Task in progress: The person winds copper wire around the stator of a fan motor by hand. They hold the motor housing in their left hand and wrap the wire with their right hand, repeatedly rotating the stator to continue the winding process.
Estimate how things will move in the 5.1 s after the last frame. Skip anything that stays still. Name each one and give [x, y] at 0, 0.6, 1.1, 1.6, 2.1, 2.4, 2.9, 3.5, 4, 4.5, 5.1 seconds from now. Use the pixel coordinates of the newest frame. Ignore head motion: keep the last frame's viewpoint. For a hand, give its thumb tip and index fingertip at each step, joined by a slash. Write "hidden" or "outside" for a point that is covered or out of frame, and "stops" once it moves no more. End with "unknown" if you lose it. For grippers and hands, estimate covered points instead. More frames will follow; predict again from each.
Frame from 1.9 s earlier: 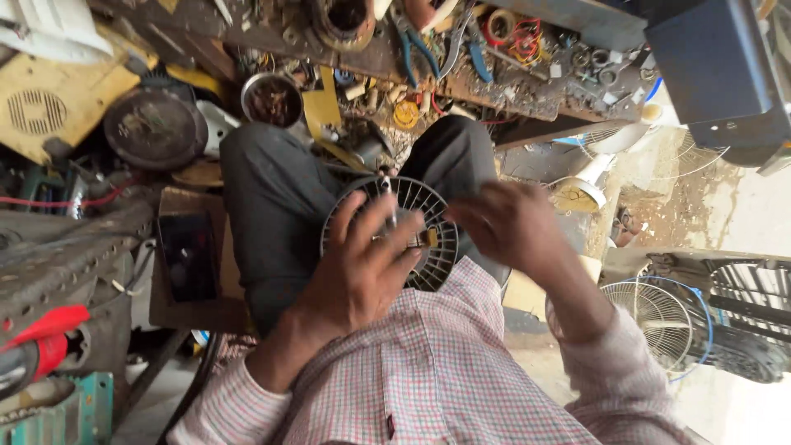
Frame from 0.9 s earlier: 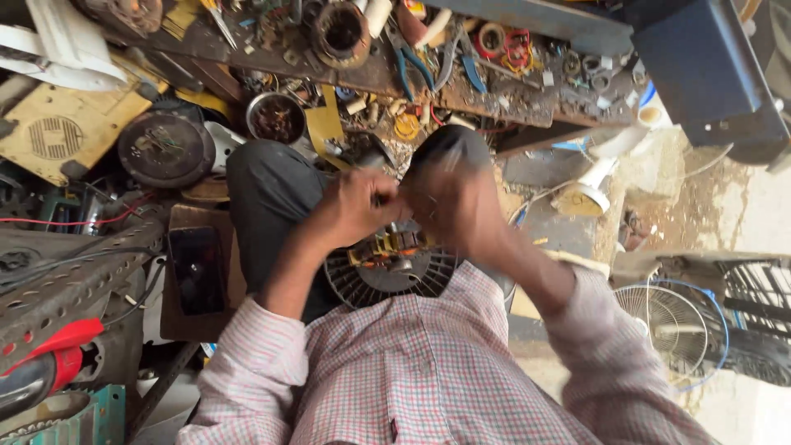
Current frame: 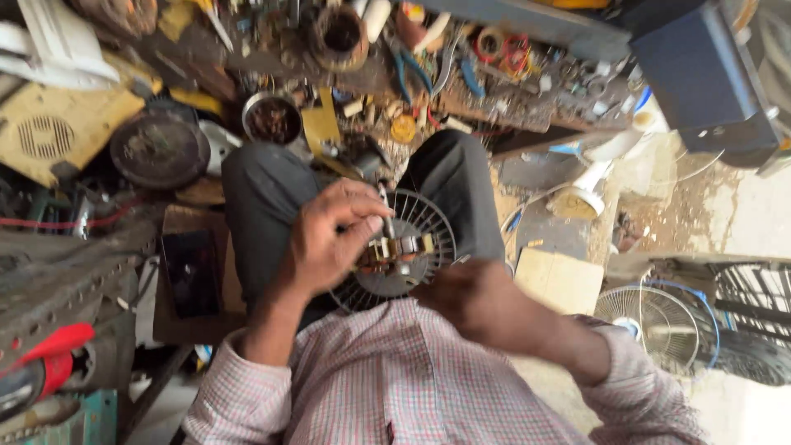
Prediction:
fan motor stator with shaft and copper coils: [394, 250] [393, 249] [390, 247] [403, 244] [397, 244] [395, 246] [401, 258] [398, 253] [423, 256] [423, 261] [388, 254]
thin copper wire: [412, 288] [409, 279] [402, 185] [397, 185] [428, 218] [414, 178] hidden hidden [421, 186] [421, 186] [415, 208]
left hand: [394, 234]/[398, 228] [402, 223]/[401, 217] [412, 206]/[394, 201] [395, 231]/[389, 228] [406, 270]/[404, 260] [390, 258]/[382, 221] [384, 242]/[375, 207] [400, 227]/[397, 216] [403, 252]/[392, 236] [375, 264]/[375, 231] [360, 268]/[359, 246]
right hand: [435, 292]/[426, 282] [423, 279]/[423, 277] [412, 200]/[412, 199] [415, 190]/[412, 190] [437, 222]/[433, 217] [417, 170]/[420, 170] [446, 213]/[407, 214] [434, 212]/[402, 217] [473, 228]/[432, 227] [466, 234]/[430, 238] [406, 272]/[403, 242]

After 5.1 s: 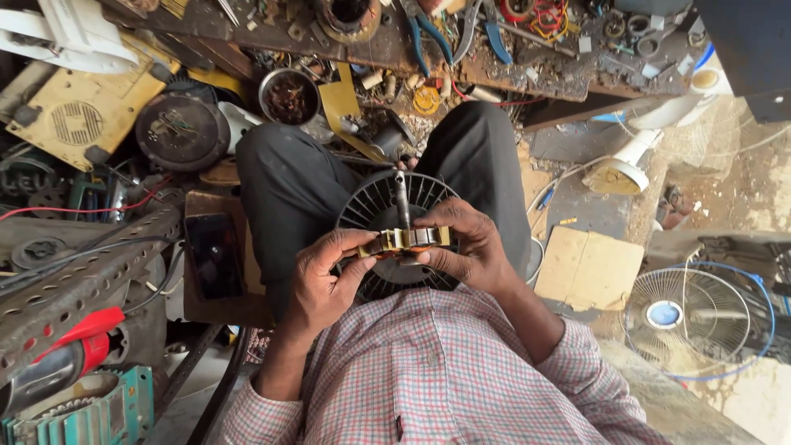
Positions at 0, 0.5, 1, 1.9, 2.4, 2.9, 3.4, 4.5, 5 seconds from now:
fan motor stator with shaft and copper coils: [403, 241] [409, 237] [410, 238] [404, 241] [409, 235] [421, 237] [411, 233] [411, 237] [399, 237]
thin copper wire: [431, 193] [425, 214] [424, 157] [424, 269] [425, 170] [420, 170] [439, 203] [442, 271] [409, 233]
left hand: [374, 256]/[372, 233] [411, 248]/[409, 237] [423, 201]/[415, 192] [424, 211]/[421, 200] [425, 188]/[415, 181] [413, 226]/[411, 214] [412, 260]/[415, 250] [412, 217]/[413, 202] [426, 194]/[418, 186]
right hand: [423, 259]/[420, 228] [435, 241]/[428, 223] [430, 171]/[434, 169] [430, 271]/[430, 265] [438, 188]/[437, 185] [444, 181]/[440, 177] [447, 210]/[445, 205] [451, 271]/[454, 260] [431, 231]/[440, 229]

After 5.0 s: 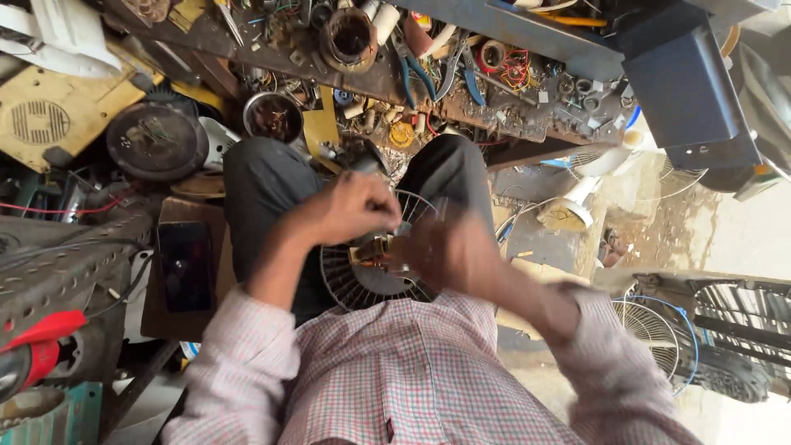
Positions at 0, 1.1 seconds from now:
fan motor stator with shaft and copper coils: [383, 251] [405, 248]
thin copper wire: [393, 247] [408, 189]
right hand: [413, 246]/[422, 245] [419, 190]/[417, 186]

